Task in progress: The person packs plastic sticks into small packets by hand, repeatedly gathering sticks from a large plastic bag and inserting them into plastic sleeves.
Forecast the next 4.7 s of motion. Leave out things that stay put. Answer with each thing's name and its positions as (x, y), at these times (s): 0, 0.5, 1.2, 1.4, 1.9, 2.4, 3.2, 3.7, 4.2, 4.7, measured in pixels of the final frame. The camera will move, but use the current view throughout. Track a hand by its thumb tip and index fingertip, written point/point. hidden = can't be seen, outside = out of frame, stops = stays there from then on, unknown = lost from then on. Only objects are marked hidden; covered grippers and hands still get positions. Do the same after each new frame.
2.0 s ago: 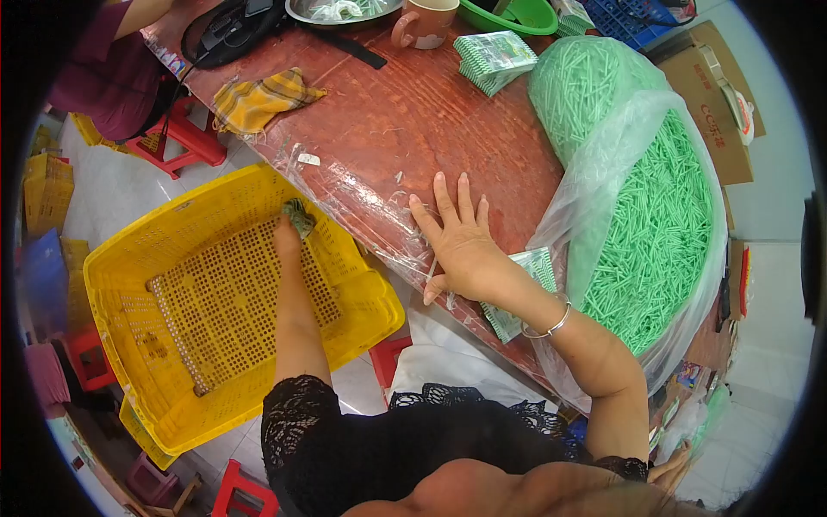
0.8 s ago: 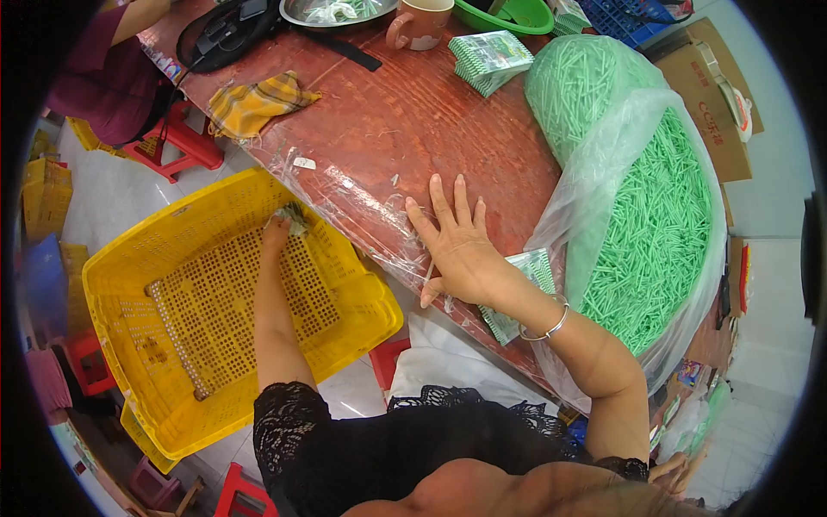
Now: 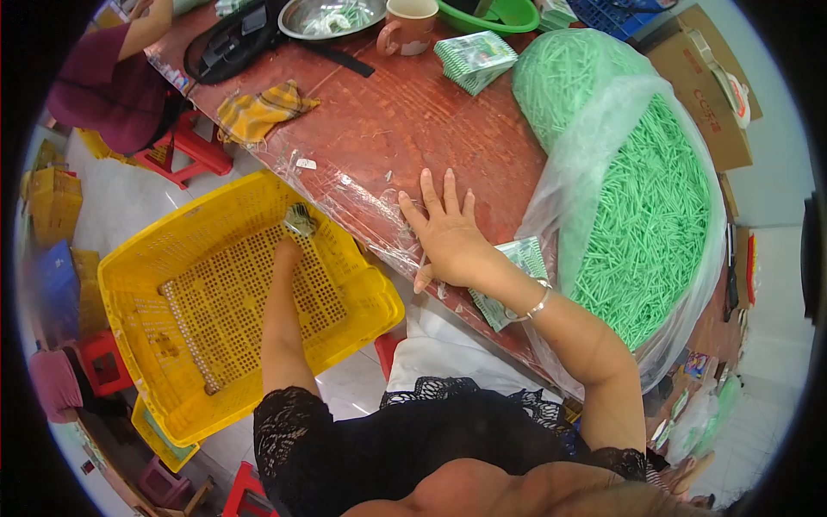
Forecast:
handful of green plastic sticks: hidden hidden hidden hidden hidden hidden hidden hidden (643, 317) (643, 340)
left hand: (296, 249)/(289, 244) (399, 356)/(388, 348) (509, 358)/(504, 343) (518, 309)/(526, 270) (521, 290)/(529, 249) (582, 343)/(599, 330) (581, 341)/(595, 330) (580, 340)/(592, 330) (593, 341)/(607, 333) (642, 324)/(645, 316)
right hand: (421, 289)/(403, 196) (473, 302)/(484, 271) unknown

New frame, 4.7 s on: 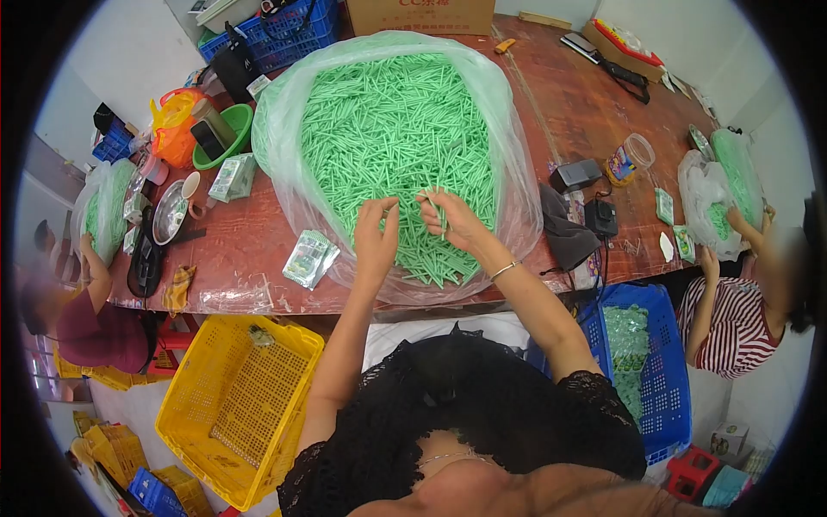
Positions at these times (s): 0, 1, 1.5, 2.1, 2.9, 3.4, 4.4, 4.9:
handful of green plastic sticks: (437, 213) (442, 197) (429, 216) (444, 192) (445, 217) (444, 221) (458, 215) (439, 220)
left hand: (395, 210)/(395, 202) (405, 213)/(404, 205) (423, 212)/(423, 197) (397, 225)/(398, 216) (403, 238)/(404, 226) (402, 242)/(399, 222) (419, 225)/(412, 224) (379, 241)/(380, 239)
right hand: (428, 190)/(419, 200) (434, 178)/(443, 208) (413, 212)/(409, 205) (423, 194)/(422, 198) (422, 213)/(430, 228) (435, 198)/(432, 228) (449, 198)/(447, 221) (423, 213)/(419, 220)

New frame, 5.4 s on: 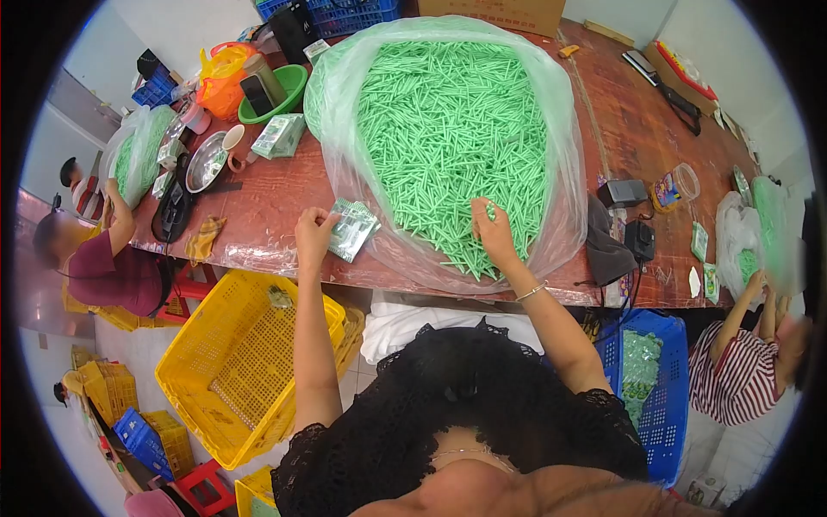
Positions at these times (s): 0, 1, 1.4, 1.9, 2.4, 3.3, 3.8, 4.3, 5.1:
small printed plastic sleeve: (346, 222) (464, 236) (476, 242) (462, 230) (448, 218) (306, 227) stops
handful of green plastic sticks: (490, 212) (508, 215) (500, 210) hidden hidden hidden hidden hidden hidden
left hand: (336, 216)/(329, 217) (456, 227)/(454, 224) (462, 233)/(464, 228) (448, 219)/(452, 214) (432, 224)/(431, 213) (363, 238)/(328, 206) (376, 233)/(348, 212) (446, 253)/(438, 229) (441, 252)/(438, 234)
right hand: (474, 202)/(468, 216) (489, 205)/(480, 220) (511, 171)/(483, 192) (494, 199)/(481, 186) (450, 229)/(452, 219) (502, 219)/(508, 217) (502, 213)/(509, 211) (524, 174)/(519, 163) (503, 159)/(492, 172)

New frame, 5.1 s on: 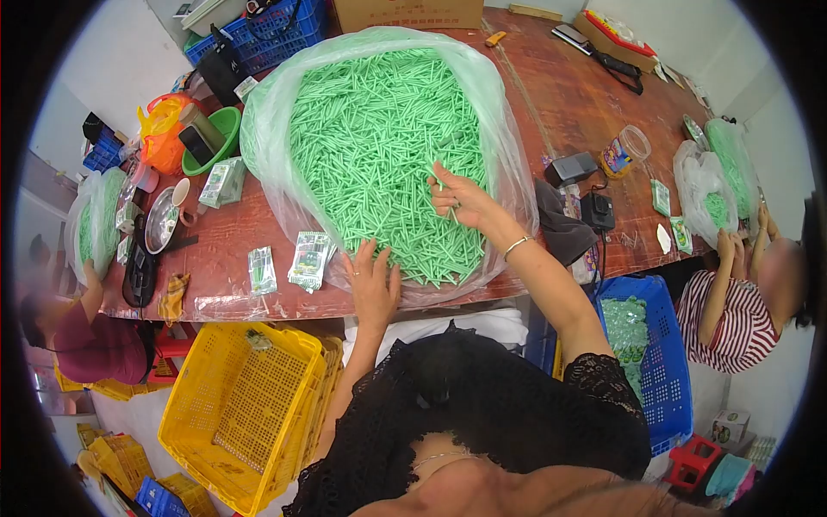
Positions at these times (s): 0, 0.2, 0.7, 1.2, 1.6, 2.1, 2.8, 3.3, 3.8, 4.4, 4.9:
handful of green plastic sticks: (446, 198) (443, 197) (425, 205) (441, 192) (464, 183) (444, 211) (462, 205) (463, 192) (454, 205) (442, 216) (453, 216)
left hand: (395, 269)/(388, 252) (392, 266)/(387, 248) (412, 206)/(405, 188) (408, 216)/(400, 197) (408, 224)/(405, 211) (409, 228)/(406, 208) (408, 247)/(408, 242) (406, 245)/(405, 241) (410, 204)/(410, 198) (429, 210)/(427, 209) (310, 237)/(300, 237)
right hand: (437, 164)/(429, 179) (425, 183)/(426, 185) (413, 209)/(413, 207) (419, 192)/(428, 190) (449, 174)/(432, 186) (419, 210)/(432, 223) (439, 217)/(464, 210) (442, 199)/(455, 197) (435, 203)/(435, 208) (426, 227)/(428, 224) (428, 212)/(431, 215)

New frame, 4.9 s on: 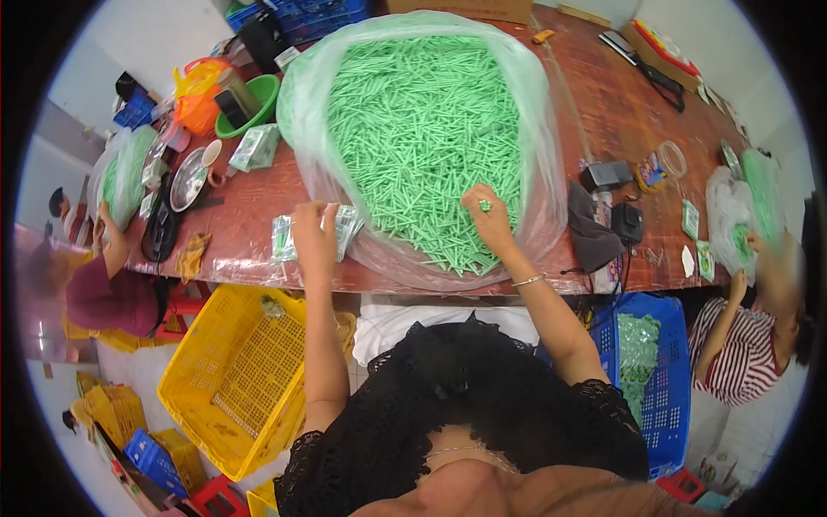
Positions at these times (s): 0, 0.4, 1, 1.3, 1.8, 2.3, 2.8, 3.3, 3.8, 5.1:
small printed plastic sleeve: hidden (334, 221) (432, 230) (442, 232) (459, 229) (454, 228) (457, 219) (454, 219) (460, 217) (407, 217)
handful of green plastic sticks: (485, 206) (492, 197) (462, 215) (474, 207) (482, 193) (476, 193) (483, 184) (472, 192) (473, 189) hidden
left hand: (338, 209)/(328, 208) (319, 225)/(314, 223) (424, 216)/(420, 218) (431, 217)/(429, 221) (441, 226)/(442, 218) (440, 218)/(442, 210) (442, 213)/(445, 206) (439, 212)/(441, 205) (443, 214)/(446, 207) (390, 218)/(395, 215)
right hand: (461, 198)/(463, 202) (469, 190)/(467, 208) (438, 220)/(441, 216) (456, 200)/(452, 212) (497, 155)/(464, 154) (460, 180)/(431, 191) (461, 179)/(437, 186) (481, 159)/(445, 158) (492, 156)/(456, 145) (413, 229)/(411, 220)

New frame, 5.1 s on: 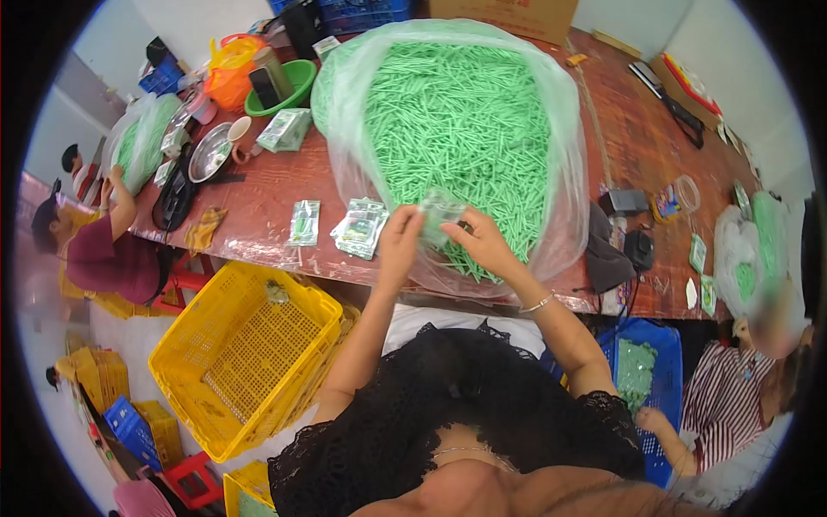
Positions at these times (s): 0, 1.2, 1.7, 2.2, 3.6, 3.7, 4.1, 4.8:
small printed plastic sleeve: (439, 216) (321, 224) stops
left hand: (420, 215)/(424, 214) (455, 240)/(459, 226) (454, 242)/(458, 229) (453, 241)/(457, 229) (492, 211)/(493, 205) (492, 211)/(493, 206) (467, 197)/(462, 187) (502, 234)/(503, 193)
right hand: (442, 229)/(440, 220) (524, 184)/(521, 175) (521, 206)/(524, 198) (492, 177)/(486, 192) (519, 180)/(490, 197) (515, 182)/(484, 194) (521, 176)/(501, 198) (474, 215)/(477, 214)

